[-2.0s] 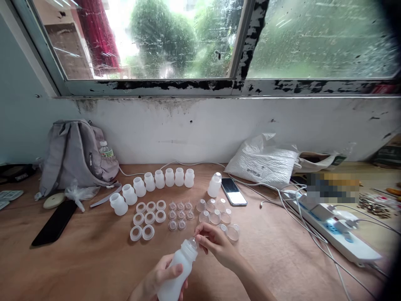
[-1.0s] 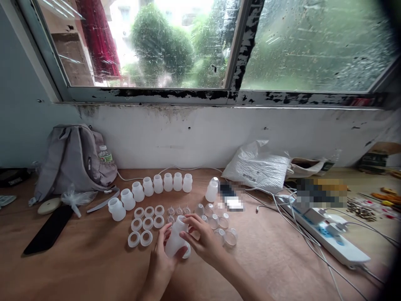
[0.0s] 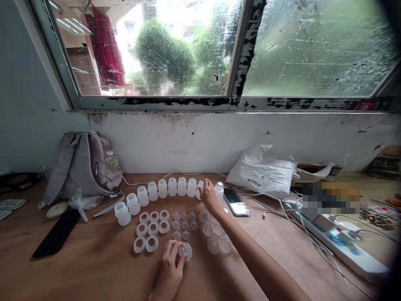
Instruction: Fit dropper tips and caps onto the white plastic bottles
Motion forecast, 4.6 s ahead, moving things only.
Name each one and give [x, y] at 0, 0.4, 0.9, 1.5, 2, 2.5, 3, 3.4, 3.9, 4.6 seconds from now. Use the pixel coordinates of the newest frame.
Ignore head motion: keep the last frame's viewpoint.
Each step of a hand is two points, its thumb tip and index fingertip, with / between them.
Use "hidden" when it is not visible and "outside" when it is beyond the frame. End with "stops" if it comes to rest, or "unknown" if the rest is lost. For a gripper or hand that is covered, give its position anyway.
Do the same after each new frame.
white screw ring: [185, 252] [179, 250] [185, 252] [184, 252] [186, 253] [186, 255] [167, 248] [163, 241] stops
clear dropper tip: [185, 249] [178, 248] [184, 251] [184, 251] [185, 251] [192, 242] [194, 236] stops
left hand: [183, 253]/[186, 248] [176, 249]/[179, 247] [179, 250]/[182, 253] [179, 248]/[182, 253] [183, 256]/[182, 249] [187, 262]/[185, 247] [167, 248]/[165, 242] [163, 244]/[161, 236] [162, 242]/[154, 229] [166, 242]/[160, 228]
right hand: [201, 186]/[201, 180] [182, 257]/[176, 243] [184, 260]/[179, 248] [185, 262]/[180, 247] [190, 256]/[185, 245] [197, 241]/[195, 245] [202, 234]/[198, 237] [198, 234]/[195, 233] [178, 232]/[175, 232] [216, 189]/[219, 180]

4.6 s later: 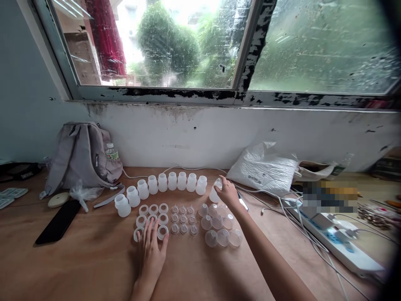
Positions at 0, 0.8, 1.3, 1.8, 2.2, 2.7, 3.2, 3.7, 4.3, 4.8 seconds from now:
white plastic bottle: [216, 192] [194, 265] [156, 249] [171, 250] [188, 255] [194, 264] [178, 273] [186, 268] [175, 248] [214, 199]
white screw ring: [219, 185] [204, 255] [163, 240] [177, 243] [197, 247] [202, 252] [182, 261] [200, 253] [195, 252] [195, 251]
clear dropper tip: hidden hidden [168, 234] [182, 237] [201, 243] [205, 248] [186, 249] [202, 248] [197, 248] [195, 249]
clear dome cap: [220, 181] [211, 251] [255, 221] [241, 223] stops
left hand: [165, 234]/[159, 220] [192, 275]/[199, 257] [161, 257]/[160, 239] [172, 256]/[172, 235] [192, 262]/[190, 244] [206, 279]/[202, 267] outside/[192, 300] [198, 288]/[194, 279] [176, 256]/[170, 234] [184, 253]/[176, 230]
right hand: [217, 185]/[220, 176] [199, 239]/[207, 256] [244, 218]/[249, 213] [240, 218]/[239, 212] [189, 249]/[192, 248] [194, 248]/[193, 249] [195, 244]/[191, 230] [200, 242]/[201, 247] [194, 244]/[190, 235] [217, 202]/[224, 188]

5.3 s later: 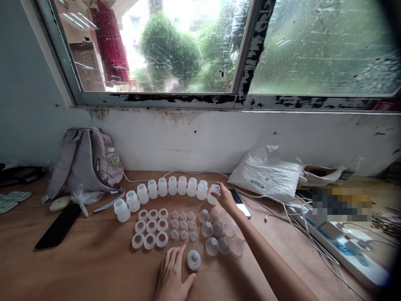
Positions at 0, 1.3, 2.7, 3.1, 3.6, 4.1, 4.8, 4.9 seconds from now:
white screw ring: [194, 260] [183, 265] [130, 228] stops
clear dropper tip: [194, 258] [183, 263] [175, 248] stops
left hand: [189, 273]/[185, 245] [184, 270]/[188, 255] [129, 229]/[129, 222] [135, 236]/[139, 231] [135, 237]/[138, 232] [180, 267]/[180, 273] [173, 256]/[174, 261] [169, 253]/[170, 258]
right hand: [212, 192]/[213, 184] [188, 260]/[186, 265] [179, 254]/[174, 245] [235, 196]/[231, 191] [242, 199]/[239, 197] [196, 265]/[193, 268] [193, 259]/[189, 262] [193, 259]/[190, 262]

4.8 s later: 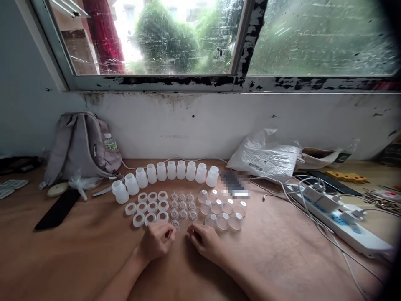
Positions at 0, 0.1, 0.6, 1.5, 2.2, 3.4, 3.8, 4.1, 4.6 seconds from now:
white screw ring: [162, 217] [162, 217] [160, 221] [174, 226] [177, 234] [188, 227] stops
clear dropper tip: [175, 224] [175, 224] [175, 224] [175, 224] [176, 231] [187, 228] stops
left hand: [172, 230]/[173, 235] [169, 228]/[170, 232] [162, 221]/[163, 220] [171, 234]/[170, 233] [181, 245]/[182, 224] [184, 228]/[186, 226] stops
right hand: [193, 234]/[189, 237] [192, 234]/[189, 237] [190, 232]/[186, 233] [191, 229]/[182, 218] [187, 226]/[180, 223] [188, 228]/[187, 224] [190, 232]/[187, 225] stops

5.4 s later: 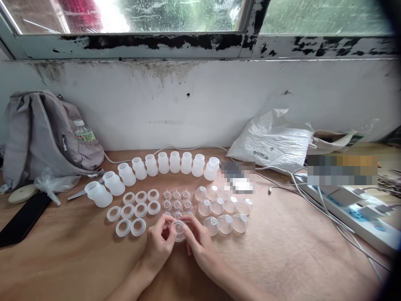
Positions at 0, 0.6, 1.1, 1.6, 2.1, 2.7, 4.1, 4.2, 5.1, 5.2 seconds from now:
white plastic bottle: [99, 195] [99, 195] [99, 195] [98, 194] [168, 217] [173, 225] [181, 241] [181, 241] [179, 234] [177, 231]
white screw ring: [179, 230] [171, 228] [170, 223] [171, 226] [187, 217] [185, 224] [192, 236] [193, 236] [189, 227] [186, 224]
clear dropper tip: [179, 227] [174, 228] [176, 227] [179, 228] [195, 218] [193, 221] [197, 232] [198, 232] [195, 222] [192, 219]
left hand: [177, 226]/[177, 227] [173, 223]/[175, 230] [170, 226]/[170, 209] [105, 192]/[81, 185] [168, 227]/[169, 208] [172, 234]/[175, 215] [185, 251]/[186, 228] [186, 251]/[185, 226] [187, 250]/[184, 227] [185, 245]/[179, 222]
right hand: [183, 225]/[179, 225] [178, 231]/[185, 244] [183, 230]/[181, 235] [183, 230]/[184, 234] [201, 218]/[198, 221] [198, 220]/[201, 230] [187, 229]/[198, 238] [186, 233]/[193, 232] [190, 244]/[189, 219] [200, 233]/[200, 215]

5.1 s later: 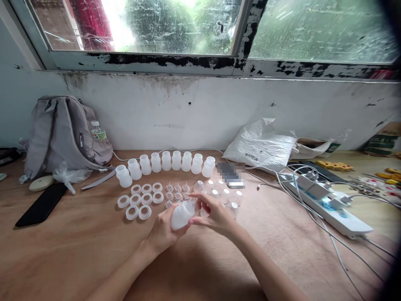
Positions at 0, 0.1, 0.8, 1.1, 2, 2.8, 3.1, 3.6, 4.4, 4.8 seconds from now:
white plastic bottle: [181, 217] [178, 214] [178, 213] [178, 213] [180, 223] [151, 189] [108, 183] [109, 185] stops
white screw ring: [189, 208] [187, 207] [188, 207] [190, 206] [191, 217] [154, 179] [101, 174] [105, 178] stops
clear dropper tip: hidden hidden hidden hidden hidden [188, 208] [188, 208] [189, 207] [180, 224] [175, 225]
clear dropper tip: [194, 204] [192, 202] [193, 204] [196, 204] hidden hidden hidden hidden [102, 175] [102, 175]
clear dome cap: hidden [206, 213] [200, 200] [198, 203] [197, 215] [155, 174] [99, 172] [102, 174] stops
white screw ring: [145, 212] [145, 212] [145, 212] [145, 212] [145, 212] [145, 212] [145, 212] [145, 212] [145, 213] [175, 223]
left hand: [187, 225]/[185, 208] [186, 223]/[182, 205] [184, 222]/[180, 201] [183, 223]/[180, 201] [184, 232]/[184, 211] [151, 196]/[147, 180] [116, 183]/[101, 179] [117, 187]/[92, 182] [150, 216]/[146, 207] [178, 232]/[173, 215]
right hand: [190, 219]/[189, 201] [198, 213]/[198, 200] [206, 194]/[212, 202] [200, 197]/[208, 207] [199, 207]/[202, 218] [197, 203]/[193, 207] [189, 209]/[193, 218] [190, 208]/[193, 216] [180, 228]/[179, 224] [187, 213]/[184, 212]

